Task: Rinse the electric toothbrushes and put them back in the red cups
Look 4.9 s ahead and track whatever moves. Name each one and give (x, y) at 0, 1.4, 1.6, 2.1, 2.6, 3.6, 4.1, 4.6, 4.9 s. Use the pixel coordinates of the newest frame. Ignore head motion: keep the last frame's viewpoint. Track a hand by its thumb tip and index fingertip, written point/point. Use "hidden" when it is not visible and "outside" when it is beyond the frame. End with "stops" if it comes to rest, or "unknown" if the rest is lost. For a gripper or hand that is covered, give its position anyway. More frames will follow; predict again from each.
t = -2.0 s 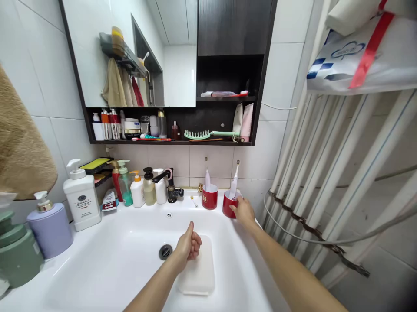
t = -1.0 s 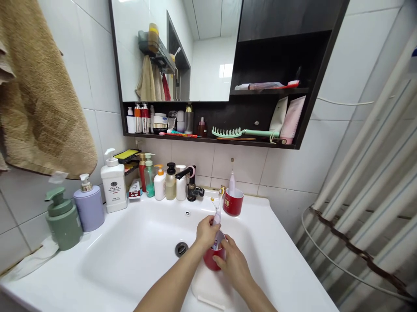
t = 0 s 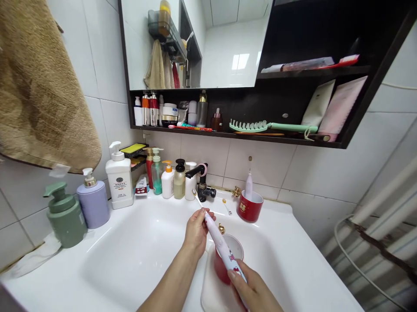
Hello Kitty electric toothbrush: (223, 249) (254, 276) (267, 288) (266, 297) (247, 279) (231, 255) (264, 287) (278, 295) (278, 295)
white toothbrush head: (199, 201) (260, 208) (273, 220) (307, 226) (250, 226) (220, 207) stops
white toothbrush head with yellow bristles: (227, 205) (227, 205) (227, 205) (227, 205) (227, 205) (229, 204) (287, 230) (292, 231) (292, 229)
left hand: (205, 209)/(207, 211) (247, 241)/(263, 262) (259, 254)/(276, 278) (265, 267)/(274, 286) (252, 249)/(251, 256) (233, 232)/(235, 239) (261, 262)/(269, 282) (275, 276)/(280, 293) (275, 278)/(280, 292)
right hand: (227, 268)/(224, 276) (277, 236)/(262, 234) (280, 236)/(266, 234) (302, 235)/(297, 233) (258, 234)/(255, 231) (229, 207)/(230, 205) (275, 230)/(275, 236) (288, 234)/(285, 238) (286, 235)/(285, 246)

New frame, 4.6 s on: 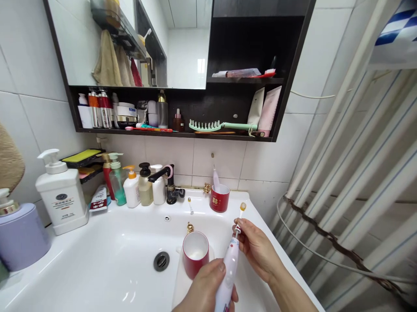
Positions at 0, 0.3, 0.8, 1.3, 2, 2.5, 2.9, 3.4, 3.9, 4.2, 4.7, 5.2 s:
red cup with gold ornament: (195, 254) (195, 254) (195, 254) (195, 254) (193, 266) (200, 261) (226, 248) (247, 219) (240, 204) stops
red cup with gold ornament: (220, 198) (220, 198) (220, 198) (220, 198) (220, 198) (220, 198) (220, 198) (220, 198) (226, 201) (222, 229) (210, 258) (206, 251)
Hello Kitty electric toothbrush: (227, 276) (228, 277) (225, 276) (223, 280) (204, 225) (199, 238) (225, 222) (247, 196) (242, 185) (237, 186) stops
pink and blue electric toothbrush: (216, 180) (216, 180) (216, 180) (216, 180) (216, 180) (216, 180) (216, 180) (216, 180) (220, 183) (217, 205) (208, 224) (212, 276)
white toothbrush head with yellow bristles: (240, 216) (240, 213) (236, 212) (235, 212) (223, 174) (200, 201) (224, 184) (248, 169) (243, 163) (236, 163) stops
white toothbrush head: (213, 160) (213, 160) (213, 160) (213, 160) (213, 160) (213, 160) (213, 160) (213, 160) (220, 161) (218, 177) (215, 181) (186, 205)
left hand: (225, 260)/(232, 273) (226, 262)/(232, 273) (223, 258)/(230, 270) (222, 259)/(233, 269) (189, 234)/(189, 215) (200, 266)/(191, 231) (231, 256)/(217, 216) (255, 217)/(244, 192) (222, 203)/(226, 201) (218, 232)/(222, 230) (207, 263)/(212, 261) (192, 228)/(200, 226)
right hand: (237, 219)/(235, 223) (236, 220)/(236, 230) (232, 223)/(231, 236) (231, 223)/(230, 238) (201, 225)/(208, 205) (195, 232)/(200, 237) (221, 219)/(225, 222) (246, 191)/(248, 195) (242, 183)/(245, 183) (225, 201)/(230, 192) (208, 215)/(207, 209) (205, 244)/(199, 256)

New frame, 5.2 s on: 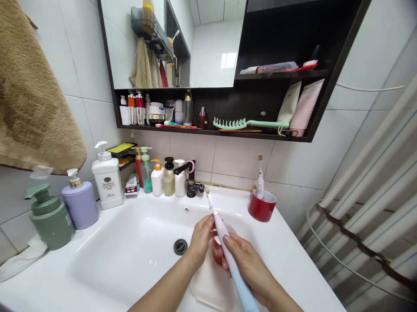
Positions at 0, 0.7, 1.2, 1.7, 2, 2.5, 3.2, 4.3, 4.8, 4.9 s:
pink and blue electric toothbrush: (233, 263) (216, 254) (218, 257) (222, 252) (228, 263) (248, 237) (251, 238) (222, 254) stops
white toothbrush head: (209, 200) (209, 200) (209, 200) (209, 200) (209, 200) (210, 199) (211, 198) (199, 199) (205, 199) (206, 198)
white toothbrush head: (209, 198) (198, 202) (197, 204) (197, 206) (182, 207) (216, 195) (217, 201) stops
left hand: (214, 219)/(220, 219) (204, 211)/(206, 214) (204, 211)/(205, 216) (206, 214)/(208, 217) (191, 207)/(191, 208) (218, 204)/(217, 202) (213, 206)/(211, 203) (205, 204)/(202, 208) (212, 207)/(209, 211) (213, 207)/(210, 211)
right hand: (227, 234)/(220, 244) (212, 244)/(212, 256) (213, 244)/(214, 258) (221, 246)/(222, 259) (225, 251)/(225, 265) (245, 231)/(242, 245) (246, 229)/(237, 234) (218, 243)/(216, 255) stops

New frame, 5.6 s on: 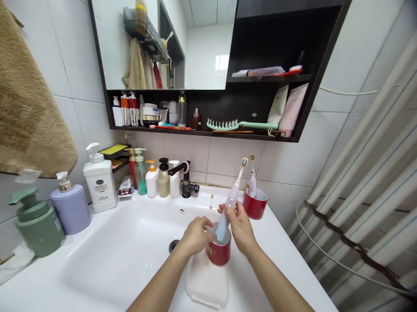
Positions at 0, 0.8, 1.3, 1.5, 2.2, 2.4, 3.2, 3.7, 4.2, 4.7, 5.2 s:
red cup with gold ornament: (255, 204) (255, 204) (253, 204) (253, 203) (254, 199) (254, 199) (250, 202) (248, 204) (243, 238) (212, 254) (213, 253)
red cup with gold ornament: (219, 246) (230, 209) (233, 199) (233, 199) (230, 199) stops
Hello Kitty electric toothbrush: (252, 185) (252, 185) (255, 183) (255, 183) (263, 187) (263, 187) (263, 187) (251, 185) (259, 221) (214, 234) (210, 231)
pink and blue electric toothbrush: (227, 212) (230, 189) (230, 181) stops
white toothbrush head: (242, 168) (234, 164) (230, 159) stops
white toothbrush head with yellow bristles: (252, 162) (252, 162) (254, 161) (255, 162) (264, 164) (264, 164) (264, 164) (254, 162) (276, 187) (223, 197) (214, 193)
left hand: (215, 235)/(212, 226) (232, 208)/(230, 204) (234, 201)/(232, 196) (233, 203)/(232, 193) (239, 203)/(223, 178) (250, 203)/(225, 168) (227, 188)/(243, 222) (218, 254)/(215, 262) (212, 241)/(212, 239) (210, 240)/(208, 226) (208, 241)/(206, 225)
right hand: (226, 206)/(226, 205) (230, 189)/(229, 187) (252, 195)/(251, 189) (252, 197)/(250, 199) unknown

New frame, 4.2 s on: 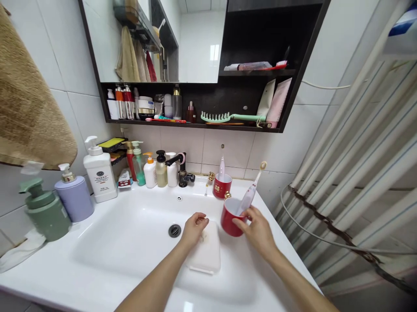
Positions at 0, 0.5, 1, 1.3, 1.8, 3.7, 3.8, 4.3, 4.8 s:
red cup with gold ornament: (233, 218) (207, 232) (208, 232) (206, 224) stops
Hello Kitty electric toothbrush: (246, 201) (209, 215) (205, 212) (218, 214) (229, 233) (208, 215) (209, 215) (210, 221) (210, 224)
white toothbrush head: (223, 151) (223, 151) (223, 151) (223, 151) (223, 151) (223, 151) (223, 151) (224, 151) (231, 150)
white toothbrush head with yellow bristles: (261, 172) (216, 183) (208, 180) (231, 163) (241, 187) (197, 188) stops
left hand: (207, 220)/(206, 218) (205, 220)/(203, 208) (203, 220)/(201, 208) (209, 211)/(216, 213) (227, 226)/(231, 239) (203, 206)/(211, 218) (205, 207)/(212, 219) (207, 208)/(213, 221) (207, 210)/(214, 221)
right hand: (236, 219)/(240, 220) (210, 232)/(211, 232) (204, 198)/(205, 196) (221, 189)/(217, 185) (240, 196)/(234, 197) unknown

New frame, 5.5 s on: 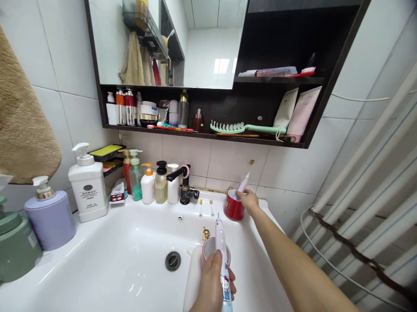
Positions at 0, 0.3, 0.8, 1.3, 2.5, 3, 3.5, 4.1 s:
Hello Kitty electric toothbrush: (222, 264) (222, 265) (221, 263) (218, 264) (259, 291) (257, 291) (260, 294) (259, 294)
pink and blue electric toothbrush: (242, 185) (243, 187) (234, 186) stops
white toothbrush head: (250, 166) (253, 167) (235, 164) stops
white toothbrush head: (212, 206) (212, 206) (212, 206) (210, 203) (271, 221) (264, 219) stops
left hand: (219, 246)/(228, 264) (218, 246)/(225, 261) (216, 243)/(224, 259) (221, 246)/(223, 254) outside/(262, 299) (268, 307)/(261, 304) (266, 306)/(261, 308) (262, 304)/(264, 306)
right hand: (239, 192)/(240, 191) (240, 189)/(240, 188) (232, 188)/(230, 188) (210, 204)/(210, 202) (273, 227)/(269, 235) (266, 228)/(262, 233) (264, 229)/(263, 237) (264, 229)/(259, 234)

